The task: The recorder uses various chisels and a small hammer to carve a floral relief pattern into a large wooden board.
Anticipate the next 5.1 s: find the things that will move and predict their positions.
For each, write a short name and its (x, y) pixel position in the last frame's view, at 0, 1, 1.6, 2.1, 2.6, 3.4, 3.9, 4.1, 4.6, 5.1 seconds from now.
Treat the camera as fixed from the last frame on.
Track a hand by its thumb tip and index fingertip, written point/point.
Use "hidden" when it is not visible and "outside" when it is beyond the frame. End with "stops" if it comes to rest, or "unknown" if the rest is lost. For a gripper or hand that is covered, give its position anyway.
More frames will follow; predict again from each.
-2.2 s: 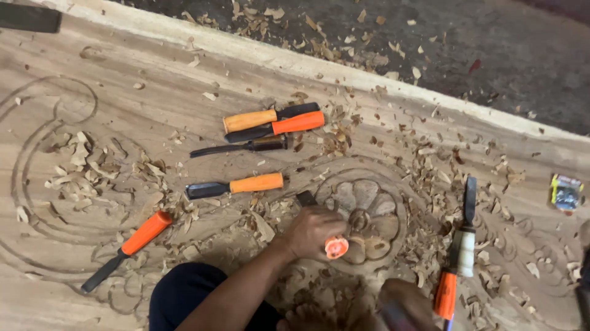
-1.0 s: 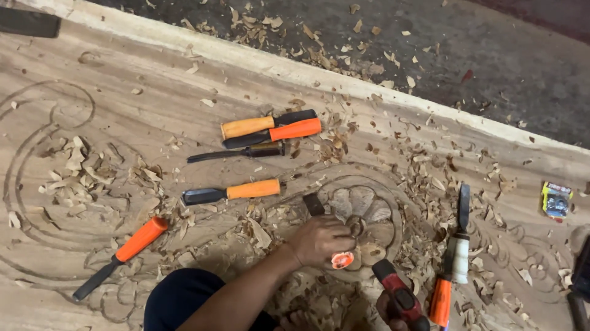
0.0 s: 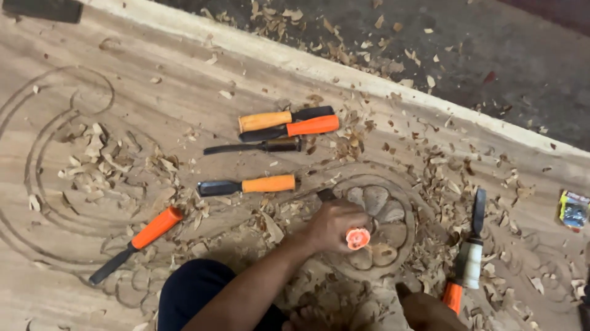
red and black ball-peen hammer: hidden (430, 292) (412, 285) (395, 279) (406, 283) (473, 313) (412, 296) (411, 276) (438, 285) outside
wide chisel with battered bright orange handle: (347, 223) (347, 234) (358, 228) (354, 223) (314, 205) (358, 220) (359, 216) (349, 224) (357, 232) (360, 210)
left hand: (360, 242)/(359, 231) (366, 262)/(368, 242) (375, 248)/(383, 232) (366, 239)/(375, 226) (340, 217)/(336, 210) (369, 241)/(381, 222) (379, 234)/(378, 217) (367, 239)/(365, 233) (372, 268)/(378, 247) (379, 224)/(376, 217)

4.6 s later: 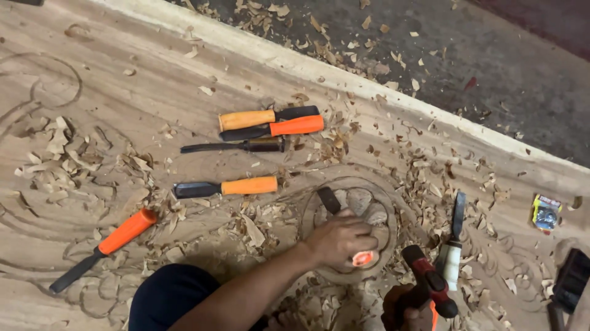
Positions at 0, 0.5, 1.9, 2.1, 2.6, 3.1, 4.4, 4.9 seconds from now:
red and black ball-peen hammer: (426, 284) (460, 326) (362, 270) (396, 277) (403, 276) (383, 298) (380, 279) (379, 270)
wide chisel with battered bright orange handle: (348, 232) (351, 210) (306, 230) (278, 229) (315, 238) (312, 230) (299, 170) (327, 162)
left hand: (362, 268)/(369, 247) (370, 225)/(368, 217) (337, 236)/(326, 236) (306, 215)/(297, 221) (340, 267)/(341, 242) (335, 240)/(328, 233) (327, 171)/(310, 171) (352, 167)/(338, 165)
right hand: (410, 309)/(407, 288) (390, 294)/(396, 303) (370, 295)/(363, 272) (388, 310)/(380, 300) (397, 307)/(385, 298) (358, 316)/(358, 298) (368, 306)/(375, 291) (370, 306)/(377, 295)

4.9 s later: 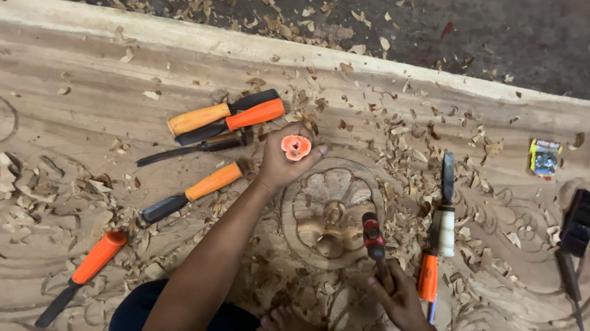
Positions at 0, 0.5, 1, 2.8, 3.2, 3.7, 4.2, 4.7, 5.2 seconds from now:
red and black ball-peen hammer: (376, 246) (336, 174) (489, 221) (298, 186) (370, 203) (319, 206) (297, 200) (356, 224) (355, 225)
wide chisel with battered bright orange handle: (295, 150) (311, 162) (298, 162) (276, 180) (276, 184) (269, 185) (258, 203) (254, 229) (247, 244)
left hand: (322, 150)/(308, 151) (326, 161)/(318, 156) (310, 162)/(302, 159) (285, 182)/(281, 175) (283, 182)/(277, 181) (275, 185)/(271, 180) (263, 193)/(259, 192) (269, 226)/(278, 184) (265, 248)/(281, 211)
right hand: (371, 284)/(376, 272) (384, 196)/(383, 192) (410, 215)/(419, 213) (351, 204)/(342, 195) (369, 220)/(373, 212) (356, 224)/(351, 208) (346, 216)/(334, 190) (365, 260)/(377, 240) (363, 258)/(373, 239)

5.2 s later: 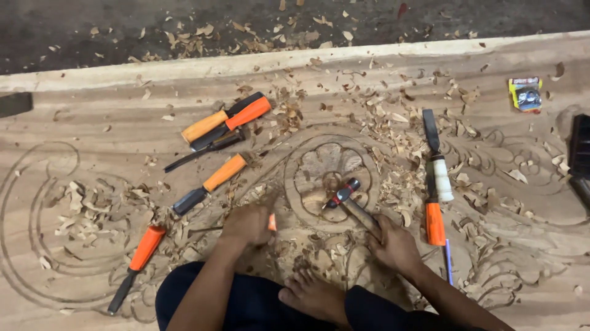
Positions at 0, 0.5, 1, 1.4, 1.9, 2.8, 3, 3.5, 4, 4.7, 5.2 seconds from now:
wide chisel with battered bright orange handle: (242, 225) (243, 222) (245, 193) (242, 226) (234, 220) (221, 222) stops
flat chisel with pale orange handle: (223, 116) (223, 116) (223, 116) (223, 116) (223, 116) (223, 116) (223, 116) (223, 116) (223, 116) (171, 99) (278, 159)
gouge with yellow-orange handle: (209, 185) (209, 185) (209, 185) (209, 185) (209, 185) (212, 182) (219, 192) (211, 185) stops
left hand: (269, 236)/(279, 202) (267, 233)/(276, 193) (262, 200)/(259, 185) (268, 239)/(279, 206) (262, 227)/(263, 204) (247, 179)/(238, 152) (253, 184)/(246, 167) (222, 172)/(203, 143) (187, 178)/(170, 157) (181, 106)/(150, 86) (298, 163)/(290, 155)
right hand: (367, 236)/(375, 216) (367, 235)/(375, 215) (368, 237)/(375, 217) (367, 238)/(375, 217) (371, 247)/(374, 223) (369, 251)/(374, 222) (369, 251)/(374, 223) (369, 250)/(374, 222) (367, 250)/(372, 221) (364, 249)/(369, 223) (376, 249)/(380, 224)

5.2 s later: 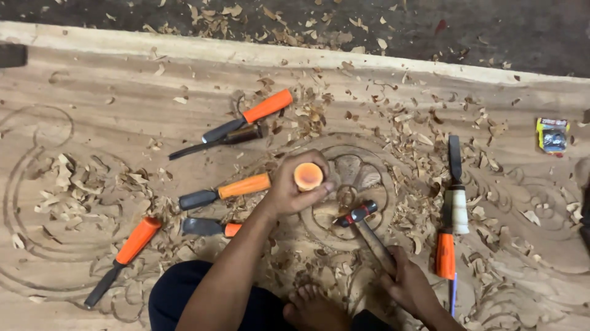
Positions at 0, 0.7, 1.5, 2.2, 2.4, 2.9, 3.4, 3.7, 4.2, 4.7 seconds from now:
red and black ball-peen hammer: (367, 232) (413, 231) (369, 202) (367, 205) (381, 223) (397, 224) (395, 223) (414, 227) (544, 264) (484, 281)
flat chisel with pale orange handle: (310, 178) (325, 190) (324, 198) (323, 198) (314, 196) (283, 154) (271, 181) (287, 201) (297, 203) (307, 196)
left hand: (330, 186)/(322, 176) (341, 204)/(335, 195) (334, 215)/(332, 200) (330, 218)/(332, 198) (316, 210)/(322, 164) (300, 170)/(295, 140) (298, 181)/(287, 178) (309, 194)/(300, 188) (319, 198)/(311, 195) (322, 198)/(314, 191)
right hand: (383, 276)/(390, 250) (399, 272)/(410, 254) (388, 231)/(390, 224) (382, 233)/(384, 217) (381, 247)/(389, 234) (388, 255)/(395, 252) (386, 256)/(392, 248) (389, 253)/(395, 250) (477, 246)/(463, 251) (392, 225)/(395, 229)

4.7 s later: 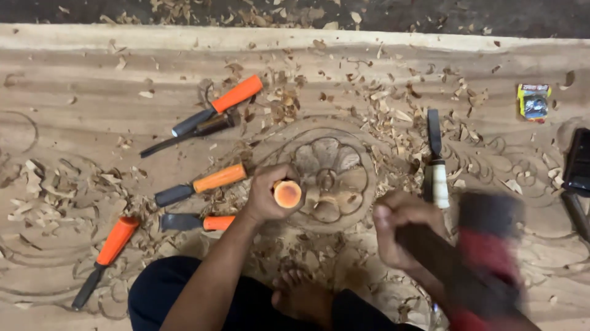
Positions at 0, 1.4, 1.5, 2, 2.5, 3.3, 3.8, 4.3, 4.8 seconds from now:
red and black ball-peen hammer: (466, 267) (344, 227) (344, 226) (345, 226) (345, 227) (347, 227) (349, 227) (282, 172) (277, 179)
flat chisel with pale orange handle: (287, 194) (207, 160) (220, 149) (201, 164) (218, 167) (219, 165) (240, 165) (241, 169) (236, 182)
left hand: (302, 195)/(292, 188) (233, 148)/(218, 143) (236, 150)/(217, 132) (217, 158)/(215, 148) (240, 159)/(234, 160) (240, 156)/(233, 159) (259, 156)/(251, 159) (265, 165)/(254, 162) (257, 182)/(251, 174)
right hand: (375, 216)/(377, 220) (357, 256)/(363, 232) (357, 256)/(363, 233) (358, 255)/(364, 236) (357, 254)/(365, 241) (358, 254)/(365, 240) (359, 252)/(366, 242) (341, 187)/(339, 183) (325, 194)/(315, 180)

